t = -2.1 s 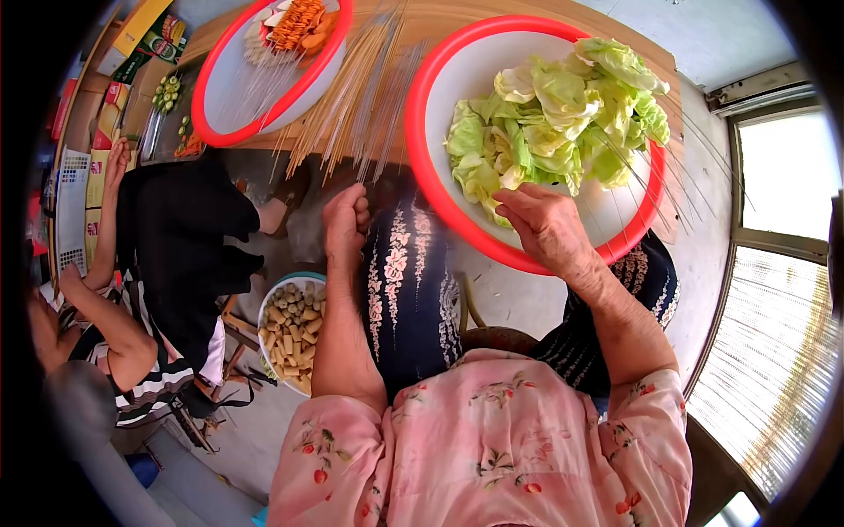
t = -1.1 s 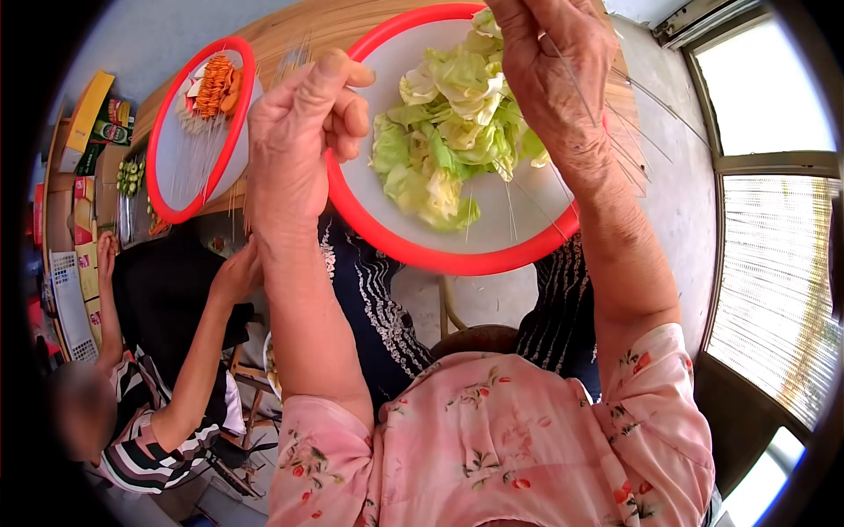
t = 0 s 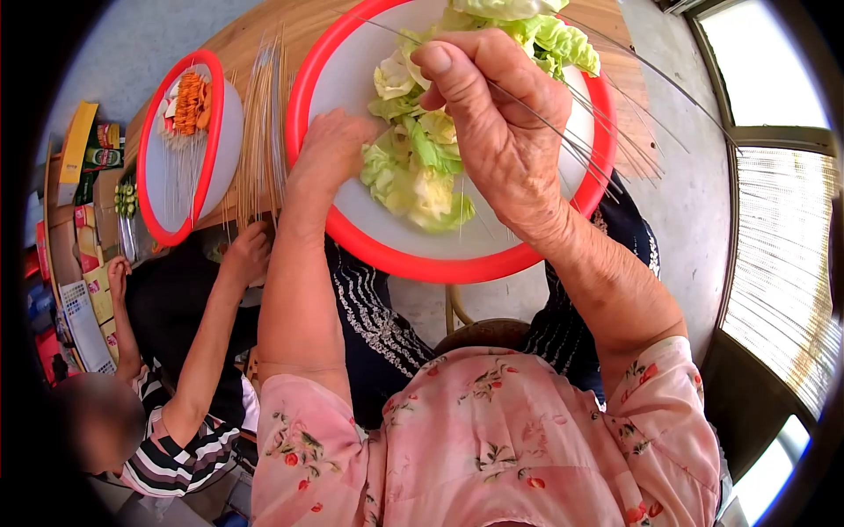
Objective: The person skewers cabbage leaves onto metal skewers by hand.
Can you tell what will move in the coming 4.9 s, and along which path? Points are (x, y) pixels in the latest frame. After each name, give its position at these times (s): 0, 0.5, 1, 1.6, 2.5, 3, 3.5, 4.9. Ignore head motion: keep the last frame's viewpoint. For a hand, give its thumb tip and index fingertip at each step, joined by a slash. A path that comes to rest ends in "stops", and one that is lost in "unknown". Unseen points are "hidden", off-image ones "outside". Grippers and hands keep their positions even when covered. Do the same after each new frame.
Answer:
thin metal skewer: (498, 88) (463, 87) (468, 48) (441, 27) (472, 37) (489, 33) (468, 42) (469, 51)
crumpled green cabbage leaf: (384, 124) (351, 80) (384, 47) (301, 37) (355, 109) (331, 115) (304, 124) (331, 67)
broad light green cabbage leaf: (386, 174) (386, 174) (386, 174) (386, 174) (386, 174) (390, 160) (357, 115) (388, 39)
left hand: (357, 151)/(372, 140) (353, 111)/(358, 71) (399, 90)/(375, 35) (295, 49)/(317, 29) (369, 116)/(361, 102) (376, 151)/(381, 134) (324, 119)/(330, 103) (307, 33)/(343, 28)
right hand: (429, 62)/(426, 56) (394, 73)/(398, 66) (406, 33)/(401, 45) outside/(422, 29) outside/(434, 20) outside/(441, 13) (424, 11)/(415, 32) (415, 33)/(420, 16)

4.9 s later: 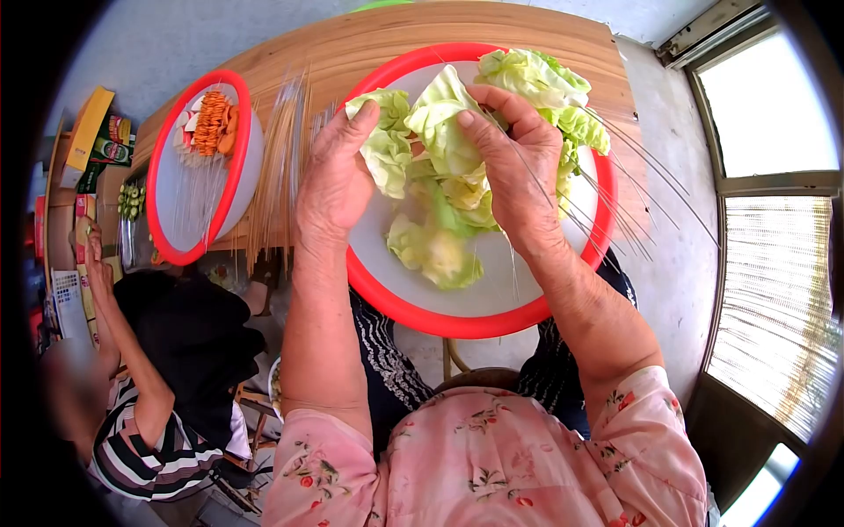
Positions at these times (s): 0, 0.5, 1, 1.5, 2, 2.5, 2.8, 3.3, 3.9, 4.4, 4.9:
thin metal skewer: (508, 138) (478, 144) (474, 145) (475, 145) (449, 140) (457, 134) (475, 121) (478, 114) (478, 130) (484, 127) (459, 125)
crumpled green cabbage leaf: (382, 132) (364, 105) (368, 95) (375, 103) (372, 106) (366, 105) (356, 101) (369, 103) (401, 108) (419, 116) (367, 108)
broad light green cabbage leaf: (444, 121) (421, 134) (415, 142) (424, 149) (412, 154) (410, 154) (407, 145) (420, 142) (436, 169) (444, 173) (426, 173)
left hand: (367, 96)/(394, 93) (349, 95)/(376, 86) (360, 95)/(382, 88) (396, 112)/(396, 96) (388, 113)/(387, 98) (382, 112)/(382, 95) (372, 107)/(373, 91) (384, 110)/(383, 91) (403, 116)/(415, 108) (424, 124)/(432, 122) (364, 106)/(378, 101)
right hand: (465, 116)/(468, 96) (440, 133)/(447, 109) (434, 140)/(440, 123) (437, 139)/(445, 117) (436, 151)/(432, 129) (440, 147)/(432, 138) (450, 133)/(445, 119) (465, 110)/(454, 109) (443, 131)/(438, 135) (454, 125)/(448, 125) (441, 138)/(442, 120)

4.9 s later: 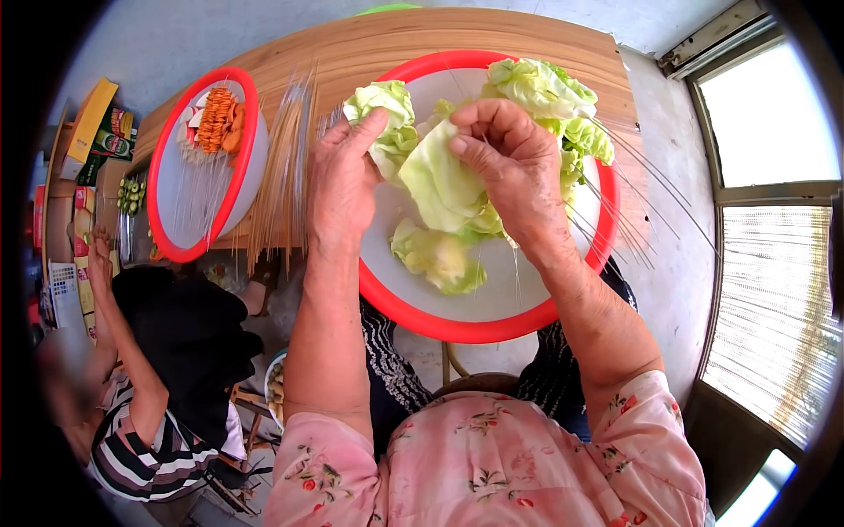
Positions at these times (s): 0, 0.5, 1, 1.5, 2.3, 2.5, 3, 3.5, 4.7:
crumpled green cabbage leaf: (380, 111) (416, 110) (414, 112) (413, 115) (399, 110) (359, 105) (317, 108) (303, 108) (282, 109)
broad light green cabbage leaf: (442, 178) (441, 183) (440, 174) (440, 179) (438, 163) (413, 137) (331, 134) (309, 131) (287, 132)
left hand: (377, 108)/(390, 104) (416, 119)/(427, 113) (413, 122)/(424, 110) (427, 140)/(427, 112) (421, 139)/(413, 108) (378, 120)/(374, 101) (310, 117)/(329, 100) (289, 117)/(305, 96) (268, 116)/(282, 96)
right hand: (454, 144)/(456, 126) (442, 150)/(452, 132) (453, 137)/(465, 127) (451, 141)/(462, 134) (456, 124)/(462, 126) (480, 114)/(470, 134) (544, 120)/(490, 152) (602, 119)/(542, 165) (593, 130)/(542, 175)

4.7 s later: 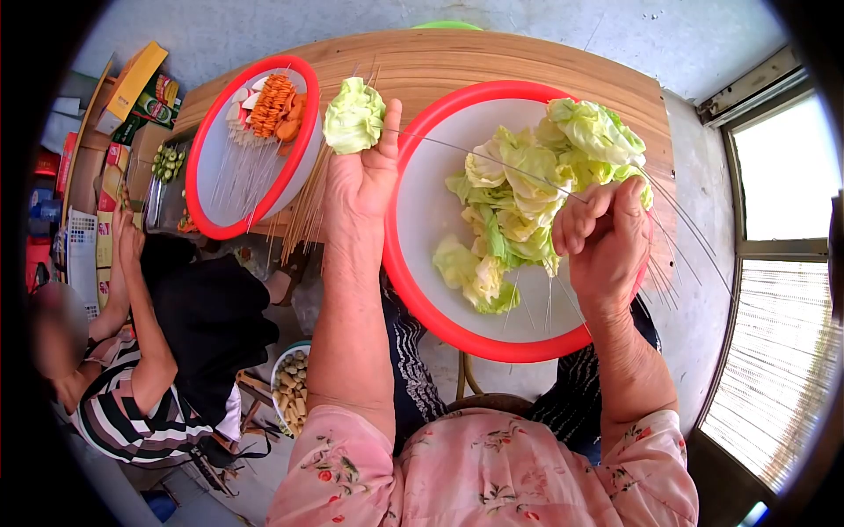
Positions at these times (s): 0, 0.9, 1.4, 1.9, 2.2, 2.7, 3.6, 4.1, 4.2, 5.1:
thin metal skewer: (534, 178) (471, 256) (479, 227) (486, 235) (496, 230) (498, 220) (500, 218) (503, 220) stops
crumpled green cabbage leaf: (353, 108) (371, 98) (383, 93) (391, 96) (415, 102) (411, 101) (428, 116) (425, 125) (423, 126) (421, 139)
broad light green cabbage leaf: (355, 132) (396, 125) (435, 129) (446, 135) (462, 144) (459, 148) (469, 162) (471, 176) stops
left hand: (339, 112)/(354, 95) (378, 108)/(385, 93) (409, 115)/(394, 81) (413, 120)/(407, 86) (434, 125)/(429, 92) (394, 101)/(418, 90) (408, 113)/(430, 109) (400, 116)/(427, 111) (400, 116)/(427, 111) (393, 122)/(418, 119)
right hand: (645, 180)/(597, 213) (484, 261)/(458, 242) (486, 244)/(465, 240) (492, 247)/(467, 246) (500, 240)/(474, 237) (500, 235)/(491, 220) (498, 226)/(486, 214) (497, 230)/(490, 218) (498, 233)/(492, 219) (495, 232)/(488, 227)

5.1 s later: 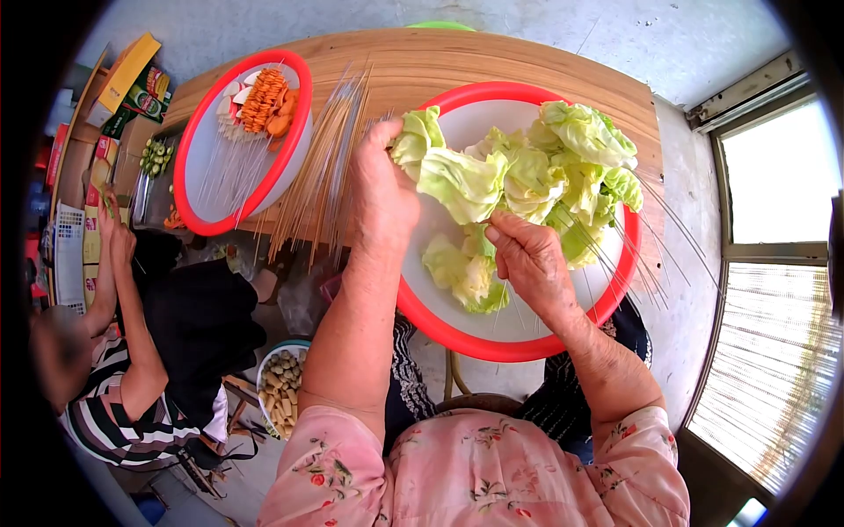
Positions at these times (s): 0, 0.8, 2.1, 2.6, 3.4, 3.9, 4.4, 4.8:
thin metal skewer: (494, 224) (509, 229) (570, 223) (569, 230) hidden hidden hidden hidden
crumpled green cabbage leaf: (417, 137) (455, 121) (516, 125) (516, 125) hidden hidden hidden hidden
broad light green cabbage leaf: (464, 182) (488, 176) (530, 170) stops
left hand: (390, 119)/(415, 117) (468, 129)/(467, 117) (494, 150)/(493, 145) (462, 138)/(462, 136) (406, 133)/(409, 129) (369, 134)/(375, 129) (355, 175)/(354, 175) (398, 228)/(382, 231)
right hand: (489, 231)/(482, 226) (497, 218)/(487, 233) (552, 208)/(551, 196) (547, 205)/(566, 173) (506, 246)/(499, 237) (487, 285)/(479, 282) (472, 278)/(453, 262) (467, 271)/(459, 254)

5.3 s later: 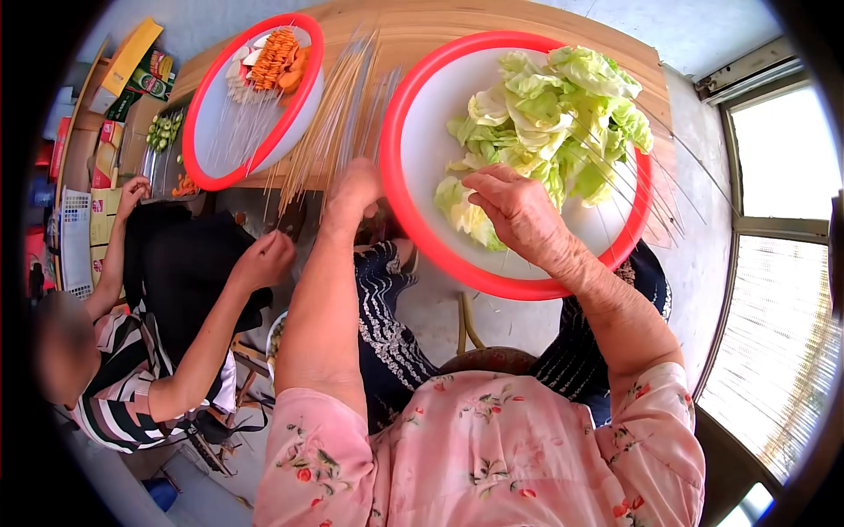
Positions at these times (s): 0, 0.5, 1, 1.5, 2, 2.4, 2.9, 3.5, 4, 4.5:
thin metal skewer: (368, 132) (511, 102) (602, 194) (607, 168) (578, 152) (556, 134) (566, 144) (566, 139) (560, 149) (559, 139)
pale yellow cabbage leaf: (471, 215) (471, 215) (478, 211) (453, 195) (412, 123) (414, 80) (413, 69) (398, 60) (412, 61) (410, 59)
left hand: (392, 176)/(378, 188) (429, 220)/(423, 226) (470, 202)/(459, 184) (439, 176)/(444, 172) (398, 117)/(409, 105) (401, 85)/(403, 68) (405, 72)/(403, 60) (391, 63)/(400, 57) (403, 64)/(415, 59) (398, 65)/(414, 56)
right hand: (478, 201)/(472, 185) (511, 148)/(513, 94) (558, 111)/(553, 98) (553, 115)/(551, 120) (556, 120)/(538, 132) (566, 131)/(543, 140) (572, 130)/(547, 137) (589, 129)/(552, 146) (576, 125)/(538, 147) (600, 128)/(553, 146)

